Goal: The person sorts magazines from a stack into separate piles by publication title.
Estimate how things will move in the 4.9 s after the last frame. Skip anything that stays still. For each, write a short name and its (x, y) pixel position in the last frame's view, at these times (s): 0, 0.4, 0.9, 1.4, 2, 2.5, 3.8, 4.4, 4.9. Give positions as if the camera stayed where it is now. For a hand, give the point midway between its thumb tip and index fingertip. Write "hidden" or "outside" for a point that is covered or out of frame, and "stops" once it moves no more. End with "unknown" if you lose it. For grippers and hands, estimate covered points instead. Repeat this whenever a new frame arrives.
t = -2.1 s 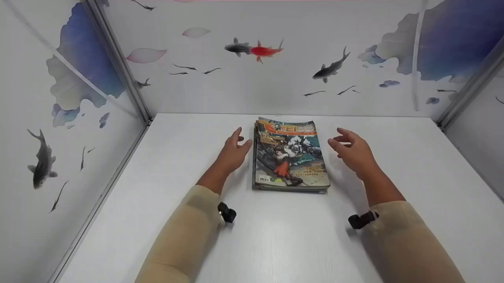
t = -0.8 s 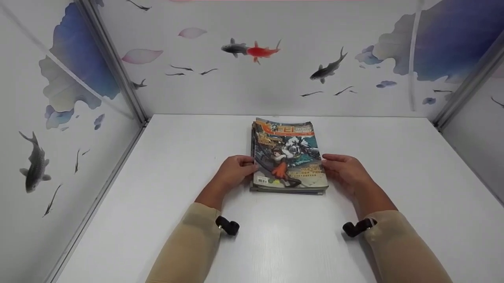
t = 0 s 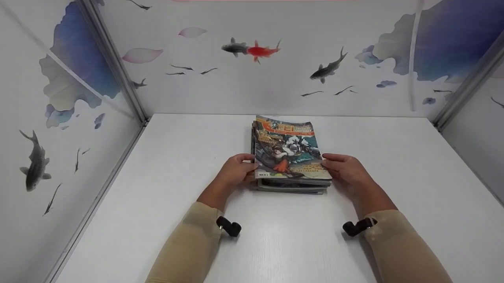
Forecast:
comic-cover magazine with orange title: (289, 149) (290, 145) (287, 142) (271, 138) (232, 139) (212, 143) stops
left hand: (261, 162) (261, 159) (257, 156) (241, 152) (203, 154) (184, 158) (179, 153) (196, 146) (238, 148)
right hand: (325, 158) (326, 154) (323, 152) (306, 149) (268, 154) (248, 158) (245, 154) (261, 149) (301, 144)

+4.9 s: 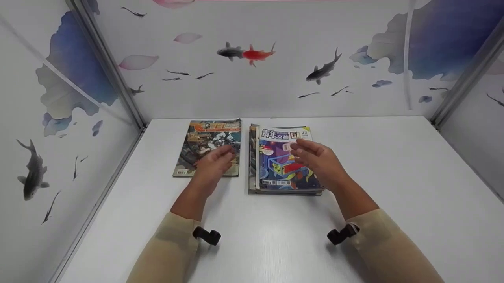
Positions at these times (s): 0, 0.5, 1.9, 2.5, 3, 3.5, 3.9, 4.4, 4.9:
purple-cover magazine: (289, 158) (289, 158) (291, 158) (295, 159) (297, 154) (303, 149) (316, 146) (335, 151) (349, 140)
left hand: (235, 151) (259, 152) (261, 161) (265, 164) (267, 165) (275, 165) (291, 163) (313, 159) (328, 154)
right hand: (299, 146) (326, 146) (324, 161) (325, 162) (328, 157) (334, 153) (346, 149) (365, 152) (380, 145)

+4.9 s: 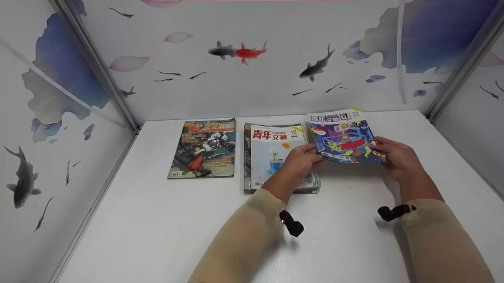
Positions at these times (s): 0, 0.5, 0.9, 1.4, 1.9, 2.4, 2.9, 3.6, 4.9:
left hand: (323, 151) (328, 156) (332, 157) (332, 157) (327, 156) (301, 153) (263, 150) (251, 155) (259, 162)
right hand: (375, 141) (380, 142) (384, 144) (387, 146) (388, 142) (354, 139) (324, 140) (319, 151) (316, 156)

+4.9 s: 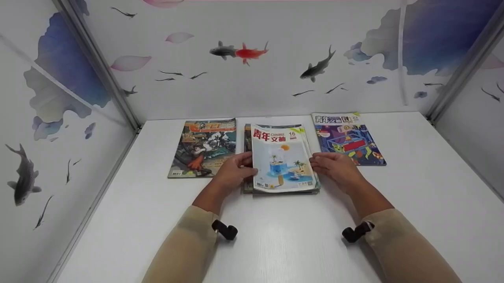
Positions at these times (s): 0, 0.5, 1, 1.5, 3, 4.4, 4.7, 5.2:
white magazine with beach cover: (282, 157) (281, 156) (281, 150) (285, 148) (350, 143) stops
left hand: (259, 162) (257, 164) (257, 160) (262, 157) (332, 169) (334, 168) (334, 168) (314, 156)
right hand: (317, 157) (316, 157) (315, 159) (319, 156) (385, 153) (385, 154) (388, 153) (373, 145)

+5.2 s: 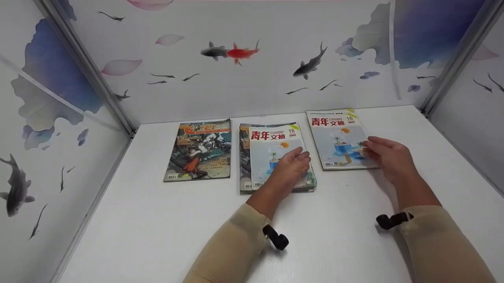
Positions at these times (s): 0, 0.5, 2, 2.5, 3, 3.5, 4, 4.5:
left hand: (309, 154) (268, 149) (253, 161) (258, 164) (261, 166) (259, 162) (261, 167) (266, 166)
right hand: (368, 141) (327, 140) (315, 157) (315, 158) (314, 159) (314, 160) (315, 165) (319, 158)

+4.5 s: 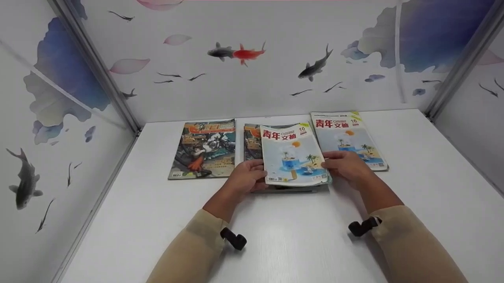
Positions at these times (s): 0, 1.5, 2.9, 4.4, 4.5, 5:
white magazine with beach cover: (293, 154) (352, 150) stops
left hand: (270, 166) (332, 168) (319, 160) (244, 159) stops
right hand: (323, 159) (385, 154) (378, 144) (313, 151) stops

